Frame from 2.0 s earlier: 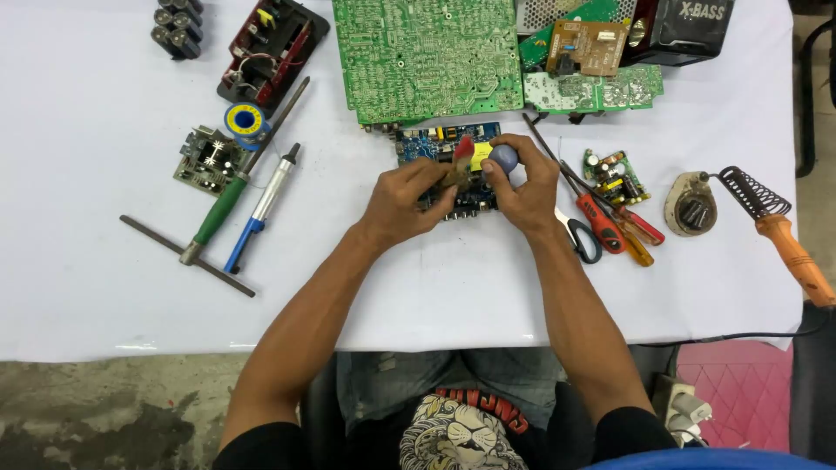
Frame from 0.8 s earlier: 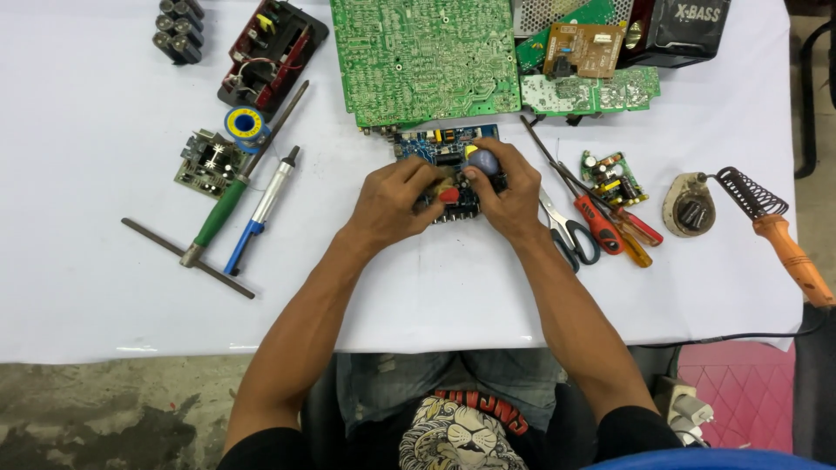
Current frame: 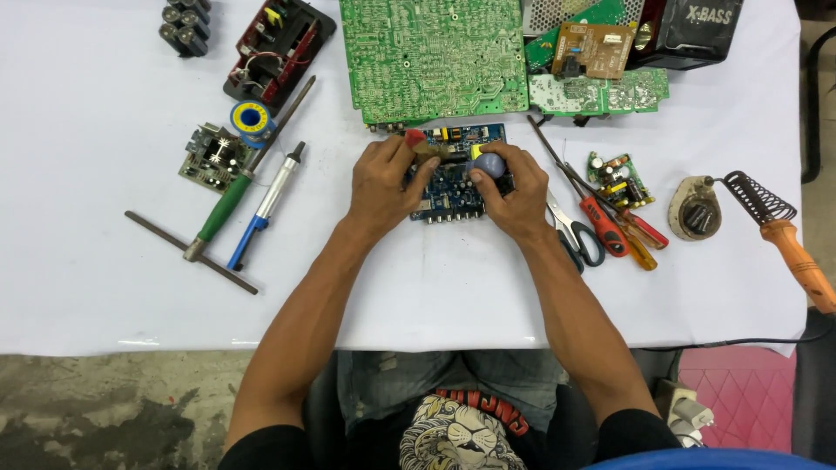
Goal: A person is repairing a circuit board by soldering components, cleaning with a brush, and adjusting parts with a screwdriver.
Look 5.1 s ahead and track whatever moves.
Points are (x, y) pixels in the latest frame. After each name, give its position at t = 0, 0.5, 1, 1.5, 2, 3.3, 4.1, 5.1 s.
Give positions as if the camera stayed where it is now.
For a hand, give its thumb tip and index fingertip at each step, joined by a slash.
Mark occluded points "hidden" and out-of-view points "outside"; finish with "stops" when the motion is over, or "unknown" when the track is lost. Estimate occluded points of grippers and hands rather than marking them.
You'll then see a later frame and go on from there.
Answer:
small wooden brush with red-tipped handle: (430, 146) (434, 190) (446, 233) (439, 223) (444, 214) (431, 201) (410, 165) (413, 167)
blue-grey rubber bulb air blower: (490, 166) (493, 163) (494, 168) (492, 172) (496, 167) (488, 165) (485, 163) (504, 157)
left hand: (436, 159)/(423, 154) (433, 193)/(436, 175) (442, 216)/(447, 208) (443, 217)/(447, 208) (443, 214)/(444, 203) (438, 202)/(438, 183) (420, 167)/(418, 154) (422, 175)/(421, 169)
right hand: (472, 169)/(484, 148) (477, 165)/(486, 150) (480, 167)/(487, 155) (474, 173)/(486, 157) (479, 166)/(490, 150) (474, 167)/(483, 148) (471, 167)/(479, 146) (488, 157)/(497, 141)

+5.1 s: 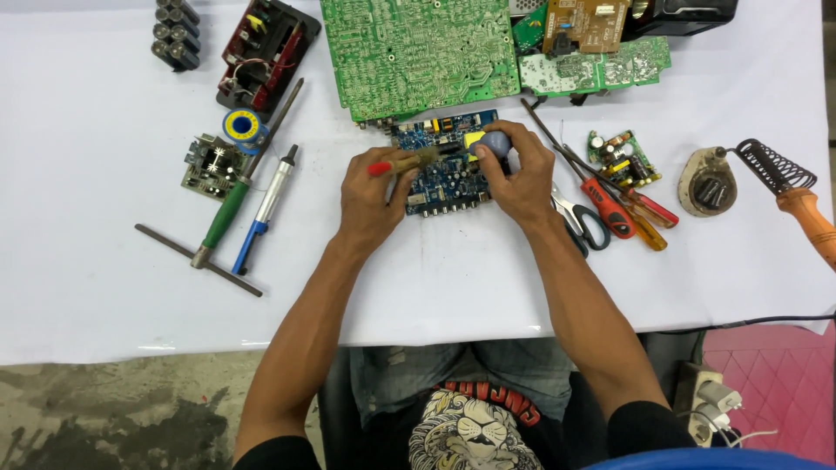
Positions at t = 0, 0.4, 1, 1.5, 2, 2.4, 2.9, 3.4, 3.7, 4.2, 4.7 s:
small wooden brush with red-tipped handle: (404, 162) (420, 178) (433, 194) (437, 195) (435, 193) (428, 184) (423, 181) (423, 179) (412, 177) (412, 168) (424, 173)
blue-grey rubber bulb air blower: (495, 145) (489, 156) (495, 159) (501, 156) (492, 162) (502, 154) (518, 146) (534, 145) stops
left hand: (414, 170)/(411, 164) (425, 186)/(424, 174) (438, 197)/(440, 181) (439, 202)/(442, 188) (436, 201)/(437, 190) (437, 195)/(430, 188) (435, 192)/(426, 186) (433, 187)/(428, 181) (427, 179)/(424, 171) (425, 175)/(420, 169) (431, 180)/(426, 172)
right hand: (478, 146)/(487, 130) (469, 159)/(478, 144) (475, 161)/(484, 151) (485, 156)/(490, 145) (474, 164)/(481, 154) (481, 153)/(491, 146) (500, 143)/(506, 139) (515, 138)/(522, 137) (515, 133)/(519, 131) (517, 140)/(523, 142) (513, 140)/(517, 140)

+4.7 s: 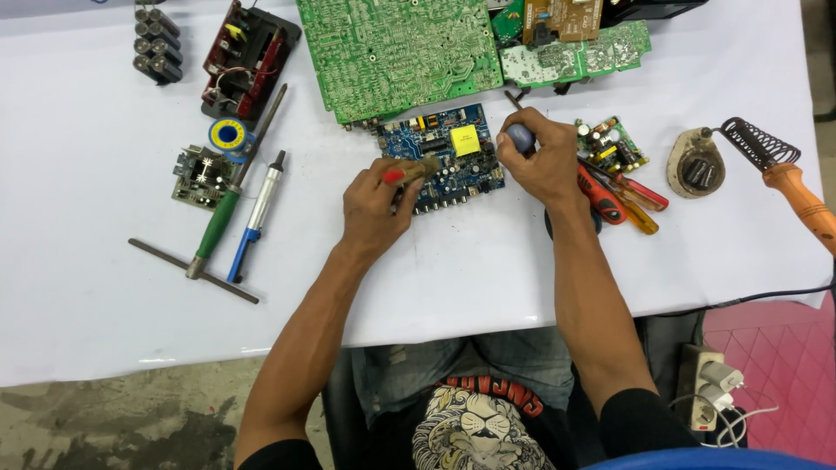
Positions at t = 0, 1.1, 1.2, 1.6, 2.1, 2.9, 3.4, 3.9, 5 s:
small wooden brush with red-tipped handle: (411, 171) (411, 176) (408, 177) (421, 185) (428, 186) (392, 161) (390, 157) (391, 158) (397, 156)
blue-grey rubber bulb air blower: (519, 138) (518, 135) (521, 136) (492, 148) (491, 156) (471, 141) (461, 143) (463, 143) (478, 149)
left hand: (419, 178)/(414, 170) (418, 179)/(415, 165) (418, 178)/(415, 161) (422, 187)/(425, 168) (421, 190)/(425, 171) (399, 164)/(395, 148) (398, 162)/(394, 148) (400, 163)/(397, 151) (404, 166)/(400, 157)
right hand: (499, 133)/(503, 133) (500, 128)/(505, 127) (500, 127)/(505, 126) (469, 145)/(479, 136) (467, 149)/(476, 141) (456, 144)/(466, 121) (445, 148)/(451, 122) (447, 151)/(455, 127) (461, 146)/(470, 132)

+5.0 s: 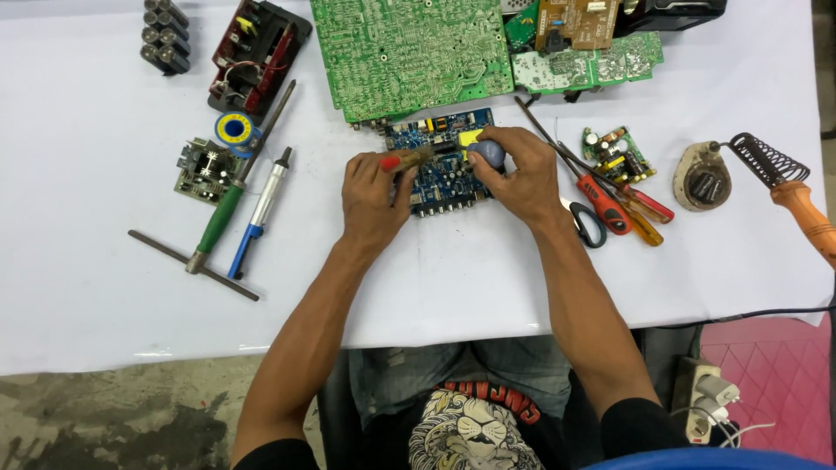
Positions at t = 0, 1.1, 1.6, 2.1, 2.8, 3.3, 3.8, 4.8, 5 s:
small wooden brush with red-tipped handle: (406, 158) (418, 170) (412, 164) (422, 166) (407, 165) (410, 172) (411, 167) (397, 154) (392, 154)
blue-grey rubber bulb air blower: (489, 154) (476, 163) (478, 164) (469, 172) (462, 180) (463, 181) (463, 185) (452, 172) (462, 167)
left hand: (413, 168)/(409, 159) (424, 176)/(419, 163) (416, 174)/(408, 164) (421, 177)/(410, 172) (412, 179)/(400, 186) (417, 189)/(403, 193) (413, 182)/(401, 186) (402, 163)/(398, 158) (403, 163)/(395, 160)
right hand: (472, 150)/(481, 136) (459, 162)/(463, 146) (458, 164)/(464, 148) (451, 172)/(455, 157) (447, 180)/(450, 165) (447, 182)/(450, 167) (446, 189)/(447, 175) (440, 179)/(444, 155) (448, 171)/(452, 150)

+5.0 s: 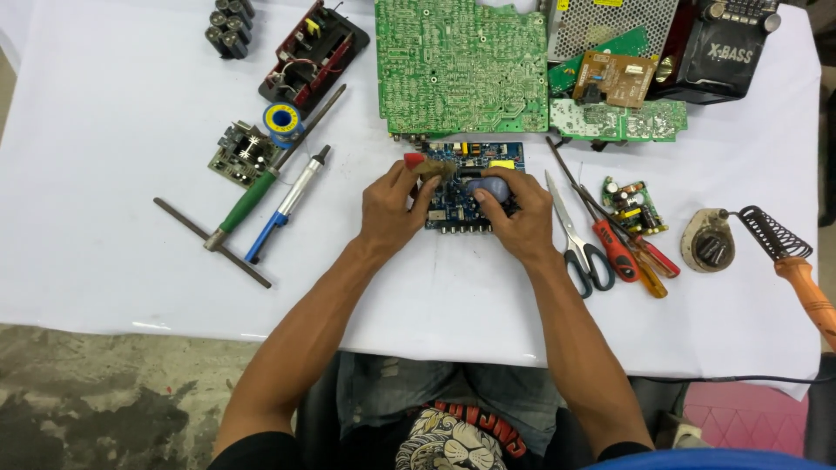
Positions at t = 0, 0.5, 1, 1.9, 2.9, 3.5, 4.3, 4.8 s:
small wooden brush with red-tipped handle: (428, 166) (439, 165) (438, 139) (443, 147) (444, 148) (442, 146) (441, 145) (448, 160)
blue-grey rubber bulb air blower: (491, 189) (493, 173) (542, 165) (558, 169) (557, 185) (558, 188) (557, 186) (523, 190)
left hand: (437, 176)/(430, 172) (441, 177)/(434, 169) (451, 159)/(441, 156) (455, 166)/(444, 168) (458, 163)/(443, 167) (455, 163)/(440, 165) (456, 164)/(443, 162) (455, 176)/(438, 176)
right hand: (477, 191)/(485, 172) (480, 177)/(490, 158) (525, 162)/(539, 149) (546, 161)/(549, 163) (540, 175)/(546, 180) (538, 177)/(544, 183) (538, 173)/(545, 180) (506, 181)/(515, 175)

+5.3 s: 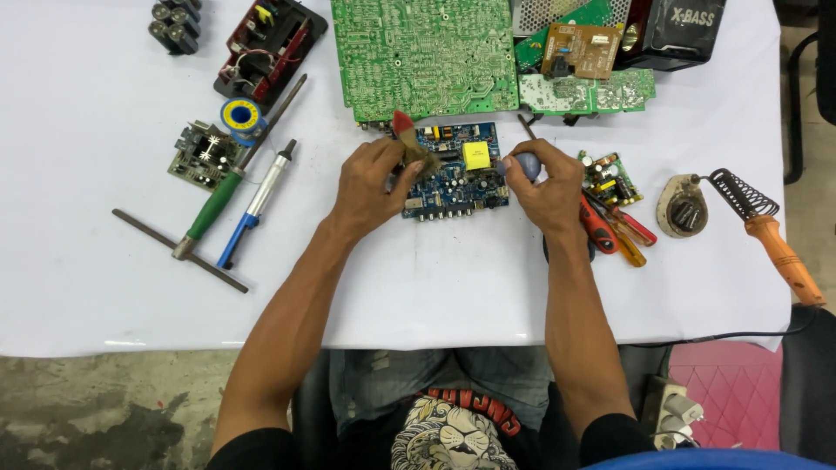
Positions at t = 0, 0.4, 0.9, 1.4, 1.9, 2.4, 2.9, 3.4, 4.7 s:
blue-grey rubber bulb air blower: (525, 167) (532, 166) (499, 170) (483, 171) (482, 172) (480, 167) (488, 163) (503, 153) (495, 162)
right hand: (507, 155)/(512, 159) (514, 153)/(519, 158) (483, 166)/(487, 152) (466, 169)/(474, 157) (465, 170)/(474, 158) (462, 165)/(474, 152) (470, 161)/(483, 148) (487, 149)/(497, 137) (477, 156)/(491, 146)

